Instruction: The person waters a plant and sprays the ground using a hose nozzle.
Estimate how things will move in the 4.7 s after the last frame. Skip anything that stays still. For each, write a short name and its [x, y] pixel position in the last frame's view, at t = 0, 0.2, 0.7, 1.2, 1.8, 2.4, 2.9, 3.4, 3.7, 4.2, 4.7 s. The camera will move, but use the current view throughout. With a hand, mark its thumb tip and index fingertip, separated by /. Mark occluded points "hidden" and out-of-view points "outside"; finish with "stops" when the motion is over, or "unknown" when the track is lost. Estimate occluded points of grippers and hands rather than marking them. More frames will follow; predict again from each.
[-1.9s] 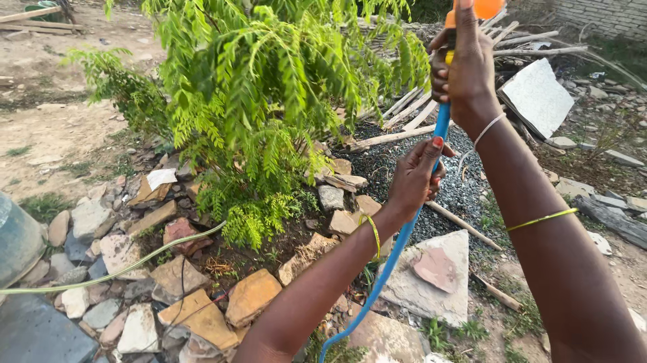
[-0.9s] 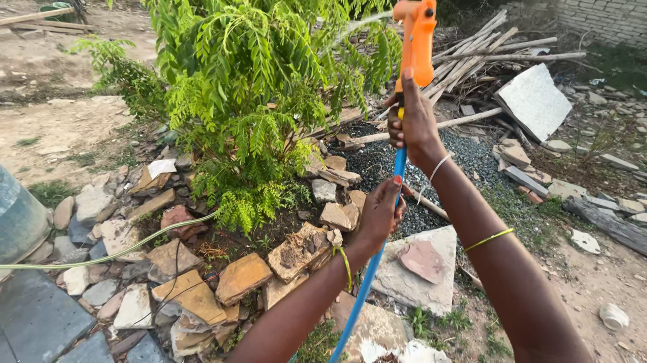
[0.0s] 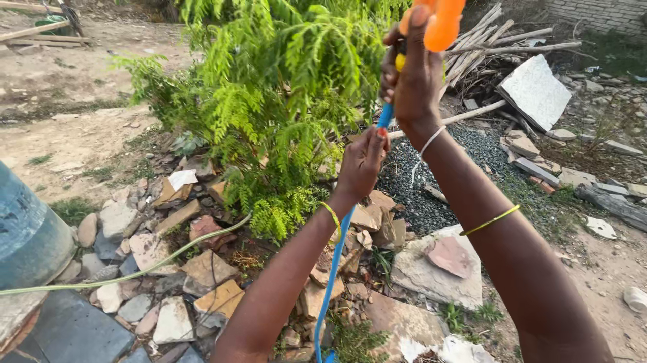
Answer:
orange spray nozzle: [438, 18] [368, 13] [352, 16] [320, 29] [386, 14] [483, 9] [576, 17] [489, 23] [434, 30] [421, 68] [501, 123]
blue hose: [343, 234] [322, 236] [317, 236] [356, 249] [338, 238] [353, 236] [390, 250] [377, 251] [357, 256] [361, 273] [365, 280]
left hand: [380, 132]/[386, 150] [347, 136]/[356, 153] [338, 135]/[353, 151] [357, 161]/[374, 182] [369, 136]/[383, 157] [413, 119]/[422, 141] [467, 137]/[471, 162] [428, 152]/[436, 177] [395, 160]/[408, 181] [389, 194]/[401, 208] [418, 201]/[423, 218]
right hand: [423, 24]/[389, 45] [356, 31]/[335, 56] [337, 26]/[326, 50] [322, 63]/[324, 89] [369, 25]/[358, 55] [461, 2]/[432, 27] [552, 11]/[504, 40] [472, 41]/[436, 74] [419, 52]/[391, 83] [404, 103]/[386, 126] [478, 148]/[447, 154]

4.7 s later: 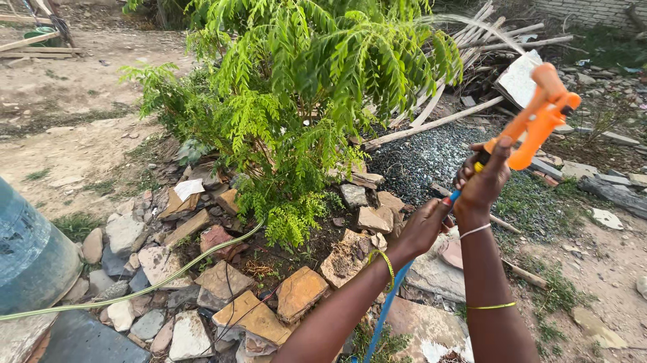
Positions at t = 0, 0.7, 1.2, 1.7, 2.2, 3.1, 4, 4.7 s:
orange spray nozzle: [533, 118] [470, 156] [390, 176] [441, 196] [419, 198] [444, 215] [407, 214] [521, 87]
blue hose: [397, 282] [374, 326] [361, 325] [361, 352] [388, 263] [403, 270] [377, 262] [386, 242]
left hand: [447, 200]/[450, 215] [425, 217]/[423, 200] [375, 232]/[384, 234] [407, 246]/[413, 259] [396, 254]/[403, 258] [411, 264]/[414, 264] [373, 263]/[375, 245] [379, 274]/[379, 261]
right hand: [510, 144]/[475, 151] [451, 182]/[433, 175] [379, 204]/[366, 199] [418, 221]/[412, 211] [411, 219]/[392, 219] [429, 233]/[413, 229] [393, 235]/[377, 227] [485, 120]/[458, 118]

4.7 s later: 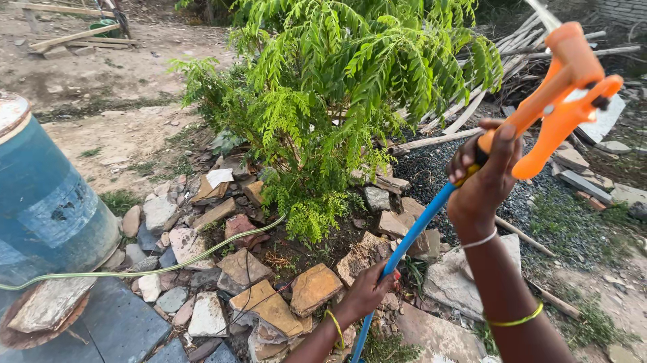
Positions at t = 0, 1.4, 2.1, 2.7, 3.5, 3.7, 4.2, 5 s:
orange spray nozzle: [556, 99] [568, 1] outside outside [448, 8] [534, 33] [535, 113] [562, 176]
blue hose: [402, 248] [386, 205] [402, 215] [420, 213] [375, 242] [428, 159] [442, 223] [444, 254]
left hand: [392, 279]/[393, 266] [420, 158]/[418, 166] [440, 133]/[441, 145] [469, 106]/[461, 110] [398, 155]/[398, 160] [420, 174]/[415, 188] [442, 231]/[436, 233] [450, 259]/[440, 263]
right hand: [513, 131]/[485, 127] [529, 33]/[508, 21] [495, 48]/[462, 57] [494, 15]/[476, 38] [405, 91]/[401, 92] [452, 132]/[444, 112] [472, 191]/[468, 170] [483, 226]/[480, 208]

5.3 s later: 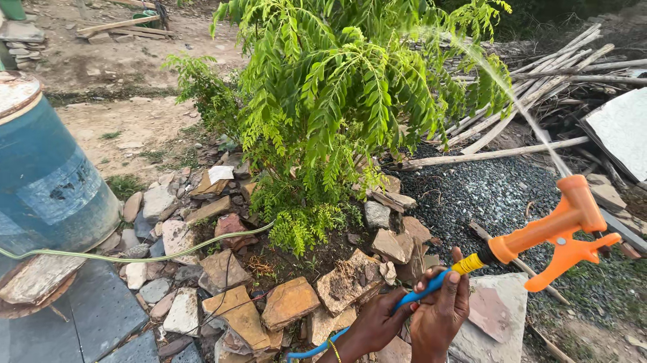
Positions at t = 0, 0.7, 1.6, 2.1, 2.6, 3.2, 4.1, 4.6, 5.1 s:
orange spray nozzle: [556, 229] [531, 168] [277, 48] [280, 88] [309, 122] [327, 182] [310, 162] [324, 165] [290, 90]
blue hose: [409, 298] [393, 259] [259, 266] [300, 293] [321, 252] [334, 290] [322, 276] [327, 279] [284, 296]
left hand: [415, 305]/[408, 307] [391, 268]/[388, 277] [264, 200]/[279, 216] [302, 238]/[316, 259] [323, 259]/[332, 277] [335, 301]/[342, 320] [323, 283]/[339, 290] [326, 286]/[343, 294] [300, 231]/[316, 234]
right hand: [456, 277]/[458, 253] [429, 234]/[435, 209] [228, 97]/[256, 70] [259, 125]/[279, 118] [286, 155]/[303, 155] [305, 209]/[326, 204] [285, 196]/[308, 182] [298, 198]/[322, 187] [257, 137]/[283, 117]

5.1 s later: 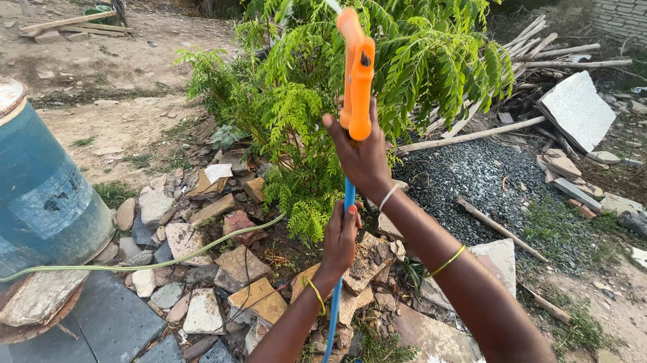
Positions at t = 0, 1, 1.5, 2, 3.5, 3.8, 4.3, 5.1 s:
orange spray nozzle: [357, 76] [385, 40] [408, 44] [383, 45] [469, 121] [519, 167] [519, 197] [567, 187]
blue hose: [341, 267] [328, 260] [338, 262] [351, 254] [409, 199] [438, 224] [438, 251] [464, 254]
left hand: [350, 207]/[361, 210] [353, 177]/[360, 180] [370, 176]/[372, 180] [371, 180]/[377, 185] [414, 200]/[414, 182] [448, 225]/[444, 220] [456, 248]/[447, 250] [473, 257]/[466, 262]
right hand: [328, 119]/[345, 101] [342, 79]/[357, 61] [364, 76]/[384, 59] [349, 79]/[371, 63] [419, 149]/[429, 134] [463, 183]/[479, 170] [469, 210]/[479, 196] [506, 205]/[514, 195]

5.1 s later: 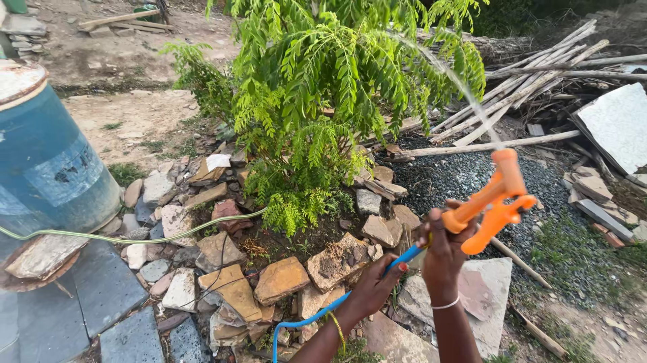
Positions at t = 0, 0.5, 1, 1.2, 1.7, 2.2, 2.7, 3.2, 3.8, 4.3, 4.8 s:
orange spray nozzle: [495, 200] [534, 184] [535, 187] [523, 179] [516, 198] [489, 206] [494, 229] [539, 278] [558, 280] [544, 249] [527, 241]
blue hose: [399, 262] [408, 243] [414, 248] [421, 252] [422, 264] [410, 286] [353, 359] outside outside outside outside
left hand: [405, 266]/[403, 272] [413, 247]/[404, 254] [419, 253]/[410, 260] [425, 257]/[415, 266] [421, 271]/[416, 282] [412, 296]/[410, 301] [414, 313]/[413, 316] [461, 325]/[457, 317] [503, 331]/[495, 327] [484, 294]/[475, 292] [478, 288]/[474, 281]
right hand: [431, 214]/[444, 204] [464, 195]/[478, 185] [468, 197]/[484, 191] [465, 194]/[481, 186] [461, 210]/[473, 204] [438, 226]/[452, 215] [441, 252]/[453, 237] [497, 357]/[512, 273] [541, 322]/[516, 279] [532, 282]/[512, 244] [521, 279]/[494, 242]

